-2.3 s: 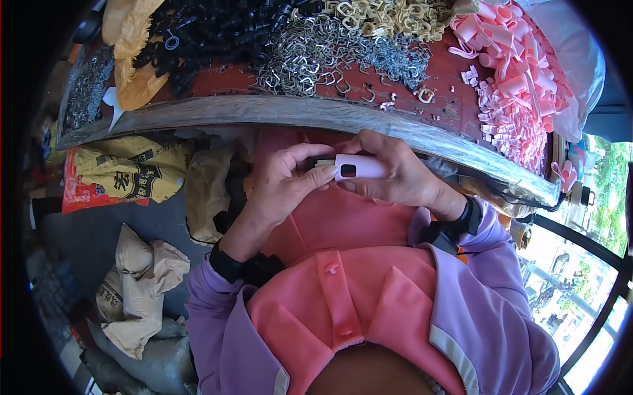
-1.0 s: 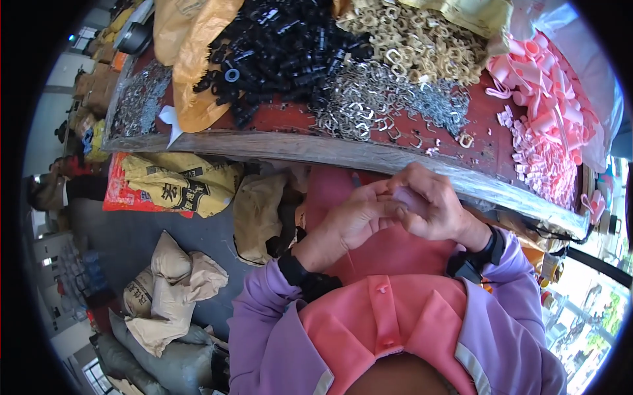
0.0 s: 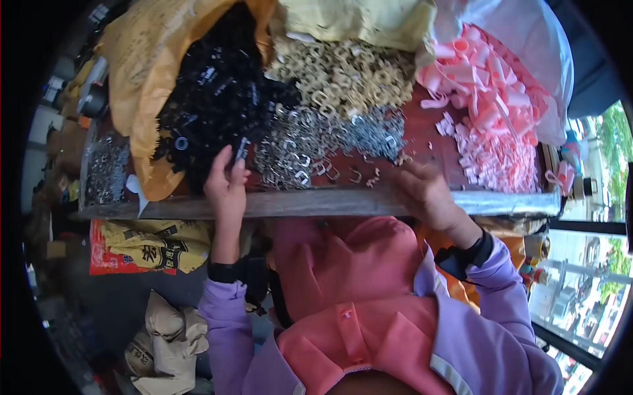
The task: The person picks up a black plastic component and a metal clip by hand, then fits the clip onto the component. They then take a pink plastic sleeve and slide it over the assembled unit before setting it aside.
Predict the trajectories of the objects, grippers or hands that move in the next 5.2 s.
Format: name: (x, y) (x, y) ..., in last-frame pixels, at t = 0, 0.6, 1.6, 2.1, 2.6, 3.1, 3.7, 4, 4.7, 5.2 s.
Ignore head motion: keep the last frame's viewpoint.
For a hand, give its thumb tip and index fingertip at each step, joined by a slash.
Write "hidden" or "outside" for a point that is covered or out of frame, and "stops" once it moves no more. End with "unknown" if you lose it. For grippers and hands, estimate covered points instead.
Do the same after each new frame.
black plastic component: (237, 158) (289, 190) (297, 245) (309, 233) (312, 210) (332, 207) (317, 209) (316, 208) (328, 200) (342, 200)
left hand: (239, 162)/(231, 149) (300, 198)/(293, 182) (317, 244)/(314, 242) (325, 233)/(325, 226) (322, 207)/(326, 205) (342, 203)/(345, 200) (331, 210)/(333, 208) (330, 208)/(333, 207) (322, 197)/(337, 189) (339, 210)/(347, 198)
right hand: (403, 186)/(400, 177) (346, 164)/(342, 156) (337, 153)/(335, 144) (335, 220)/(333, 216) (337, 213)/(330, 207) (358, 209)/(354, 203) (344, 213)/(345, 208) (341, 212)/(345, 207) (344, 207)/(343, 202) (347, 221)/(351, 214)

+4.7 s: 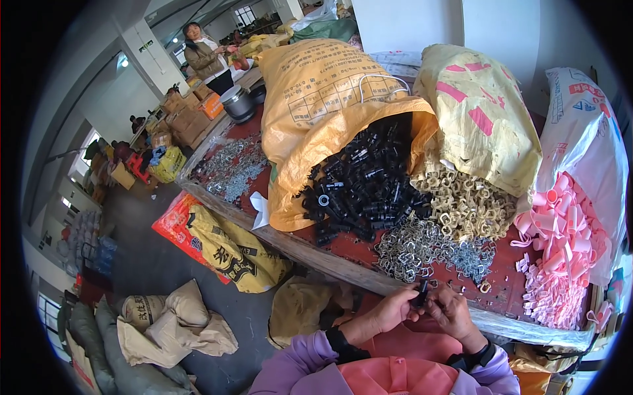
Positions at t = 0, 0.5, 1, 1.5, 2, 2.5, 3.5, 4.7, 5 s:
black plastic component: (420, 294) (429, 298) (426, 301) (421, 299) (397, 295) (396, 301) (450, 306) (443, 307) (452, 307)
left hand: (418, 291)/(429, 288) (424, 305)/(432, 298) (422, 308)/(430, 304) (414, 305)/(422, 303) (390, 294)/(398, 295) (388, 296)/(401, 294) outside (509, 358)/(531, 351) unknown
right hand: (430, 304)/(432, 299) (427, 315)/(432, 310) (421, 317)/(429, 312) (423, 315)/(425, 310) (440, 330)/(433, 321) (406, 335)/(415, 289) (437, 316)/(450, 281) (431, 317)/(443, 283) (426, 318)/(438, 286)

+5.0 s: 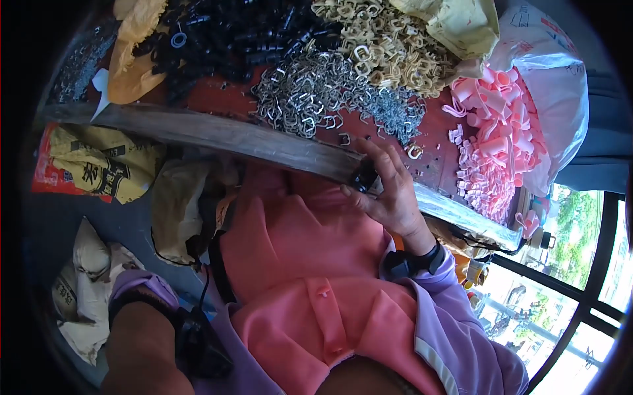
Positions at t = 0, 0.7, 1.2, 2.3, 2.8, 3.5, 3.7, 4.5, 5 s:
black plastic component: (364, 176) (331, 184) (295, 162) (291, 118) (299, 130) (320, 151) (323, 158) (331, 170) (339, 156)
U-shaped metal clip: hidden hidden hidden (309, 121) (320, 126) (334, 149) (331, 164) hidden hidden
beige plastic ring clip: (414, 151) (414, 151) (414, 151) (414, 151) (414, 151) (414, 151) (414, 151) (406, 147) (386, 158)
right hand: (327, 195)/(338, 145) (320, 201)/(325, 142) (314, 169)/(311, 113) (318, 118)/(313, 118) (328, 137)/(322, 140) (343, 153)/(345, 153) (334, 164)/(343, 158) (397, 151)/(409, 140) (362, 157)/(360, 147)

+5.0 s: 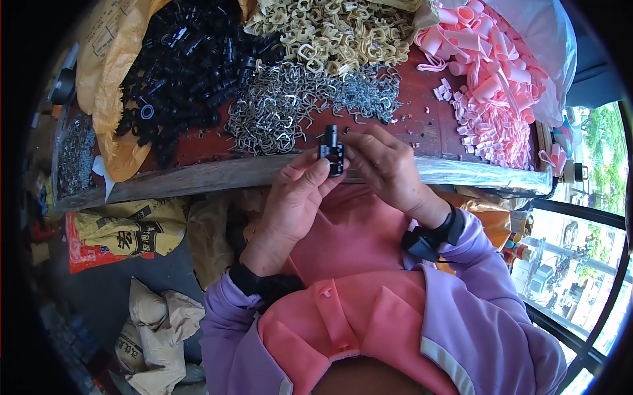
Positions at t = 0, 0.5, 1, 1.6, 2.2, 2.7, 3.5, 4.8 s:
black plastic component: (331, 153) (332, 163) (331, 161) (319, 159) (284, 155) (316, 158) (346, 150) (337, 156)
beige plastic ring clip: (381, 142) (353, 166) (333, 172) (320, 165) (284, 162) (316, 163) hidden hidden
small pink plastic button: hidden hidden hidden hidden hidden (434, 92) (349, 163) (329, 162)
left hand: (319, 163)/(331, 150) (326, 177)/(338, 152) (320, 172)/(330, 154) (309, 166)/(319, 157) (274, 163)/(283, 157) (307, 165)/(315, 155) (333, 171)/(342, 151) (323, 159)/(330, 144)
right hand: (356, 147)/(353, 137) (356, 145)/(344, 159) (340, 171)/(343, 161) (334, 144)/(336, 135) (435, 93)/(436, 89) (437, 97)/(436, 90) (345, 184)/(352, 156) (475, 102)/(481, 77)

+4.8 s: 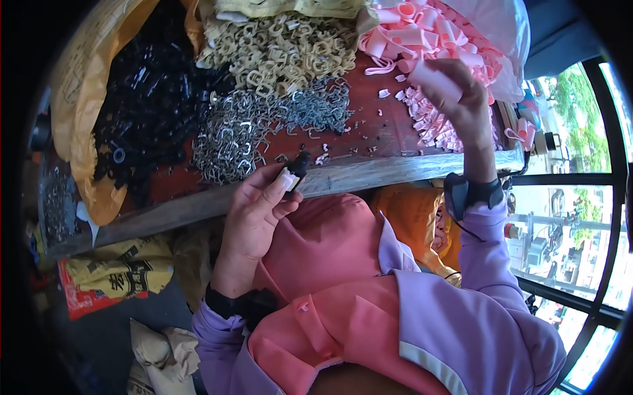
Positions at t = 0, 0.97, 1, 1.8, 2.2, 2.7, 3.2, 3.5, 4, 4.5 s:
black plastic component: (295, 173) (302, 203) (301, 202) hidden hidden hidden hidden hidden hidden hidden
small pink plastic button: (288, 180) (308, 202) (309, 202) hidden hidden hidden hidden hidden hidden hidden
pink plastic sleeve: (435, 82) (336, 202) (333, 203) (333, 213) hidden hidden hidden hidden hidden hidden
left hand: (280, 178)/(287, 163) (307, 202)/(312, 187) (307, 202)/(311, 186) (295, 204)/(298, 176) (200, 167)/(195, 151) (161, 165)/(152, 147) (152, 171)/(149, 147) (158, 179)/(148, 158) (201, 168)/(196, 154) (244, 163)/(242, 153)
right hand: (424, 95)/(428, 69) (328, 222)/(315, 192) (327, 223)/(314, 192) (341, 240)/(300, 200) (464, 205)/(465, 198) (382, 139)/(382, 131) (370, 134)/(372, 124) (369, 132)/(372, 122) (366, 125)/(367, 114) (362, 130)/(363, 122)

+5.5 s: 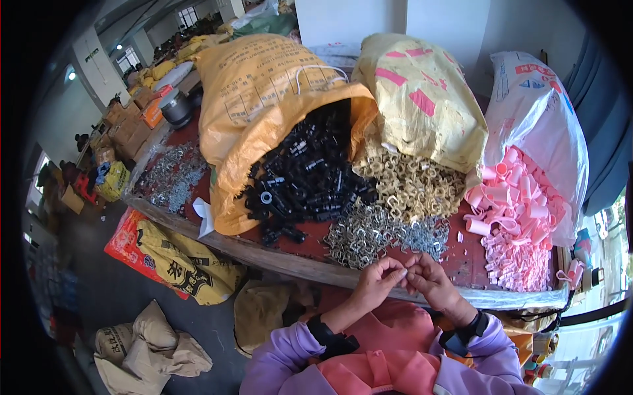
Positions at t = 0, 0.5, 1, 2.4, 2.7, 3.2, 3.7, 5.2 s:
black plastic component: (293, 234) (293, 234) (293, 234) (293, 234) (293, 234) (293, 234) (296, 234) (413, 287)
left hand: (404, 269)/(405, 271) (400, 267)/(399, 270) (400, 265)/(399, 268) (396, 267)/(397, 269) (395, 269)/(396, 271) (352, 240)/(353, 231) (306, 238)/(285, 207) (396, 311)/(401, 289)
right hand: (409, 272)/(407, 266) (404, 275)/(401, 274) (406, 272)/(402, 272) (421, 264)/(424, 257) (420, 264)/(425, 248) (427, 267)/(422, 250) (418, 266)/(417, 249) (437, 233)/(404, 240)

